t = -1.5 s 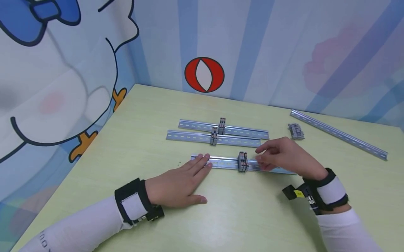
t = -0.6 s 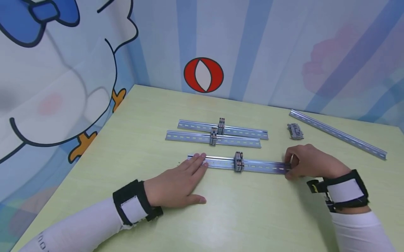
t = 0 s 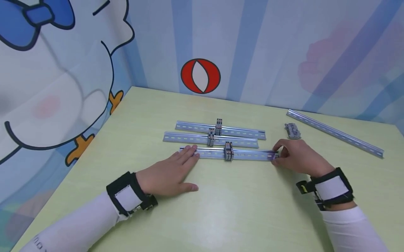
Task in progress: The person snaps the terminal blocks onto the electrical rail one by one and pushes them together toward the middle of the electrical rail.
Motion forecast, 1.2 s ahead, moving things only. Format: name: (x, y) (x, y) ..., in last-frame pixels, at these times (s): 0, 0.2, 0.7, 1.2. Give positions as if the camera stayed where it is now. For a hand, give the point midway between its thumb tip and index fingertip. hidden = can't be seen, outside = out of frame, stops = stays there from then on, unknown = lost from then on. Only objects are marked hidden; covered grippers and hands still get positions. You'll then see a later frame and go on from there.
left hand: (199, 168) (200, 165) (229, 139) (275, 115)
right hand: (268, 155) (267, 154) (283, 146) (335, 138)

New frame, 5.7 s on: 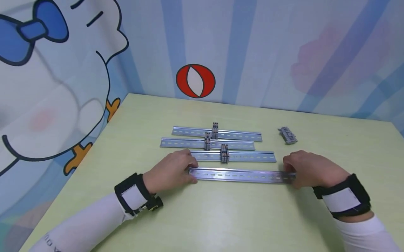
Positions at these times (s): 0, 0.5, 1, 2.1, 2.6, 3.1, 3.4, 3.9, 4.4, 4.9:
gray terminal block: (290, 139) (290, 139) (289, 140) (291, 141) (294, 172) (293, 176) stops

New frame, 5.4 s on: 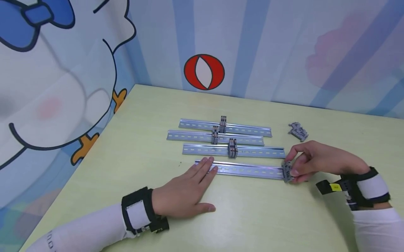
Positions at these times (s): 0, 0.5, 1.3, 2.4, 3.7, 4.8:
gray terminal block: (287, 172) (277, 170) (256, 168) (247, 167) stops
gray terminal block: (299, 134) (299, 134) (299, 134) (299, 134) (299, 136) (306, 155)
right hand: (283, 166) (274, 166) (254, 162) (256, 148) (290, 140) (294, 148)

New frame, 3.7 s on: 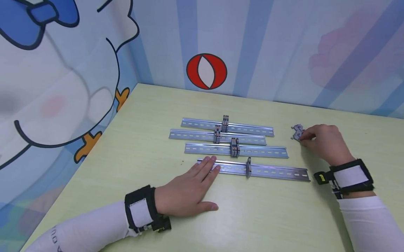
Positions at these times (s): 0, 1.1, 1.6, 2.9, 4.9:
gray terminal block: (301, 136) (309, 155) (311, 160) (306, 173) (286, 170)
right hand: (292, 139) (297, 148) (300, 154) (295, 167) (280, 166)

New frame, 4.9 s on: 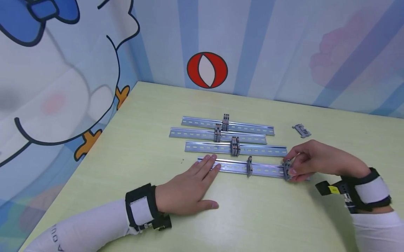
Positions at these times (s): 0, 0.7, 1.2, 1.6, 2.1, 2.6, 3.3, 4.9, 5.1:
gray terminal block: (287, 169) (270, 167) (258, 167) (253, 166) stops
gray terminal block: (302, 130) (302, 130) (302, 130) (302, 130) (302, 130) (302, 130) (302, 130) (314, 150) (314, 149)
right hand: (281, 166) (266, 164) (255, 161) (248, 161) (247, 160) (249, 155) (279, 138) (304, 150) (304, 150)

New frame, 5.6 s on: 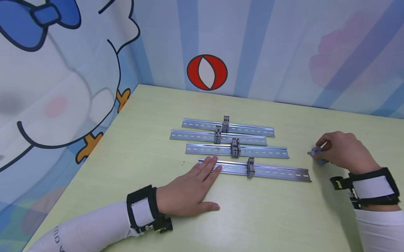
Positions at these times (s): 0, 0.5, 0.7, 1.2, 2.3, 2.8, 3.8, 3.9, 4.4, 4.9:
gray terminal block: (318, 155) (319, 159) (320, 161) (314, 173) (309, 175) (309, 174) stops
right hand: (307, 151) (308, 155) (308, 156) (303, 165) (298, 169) (297, 166) stops

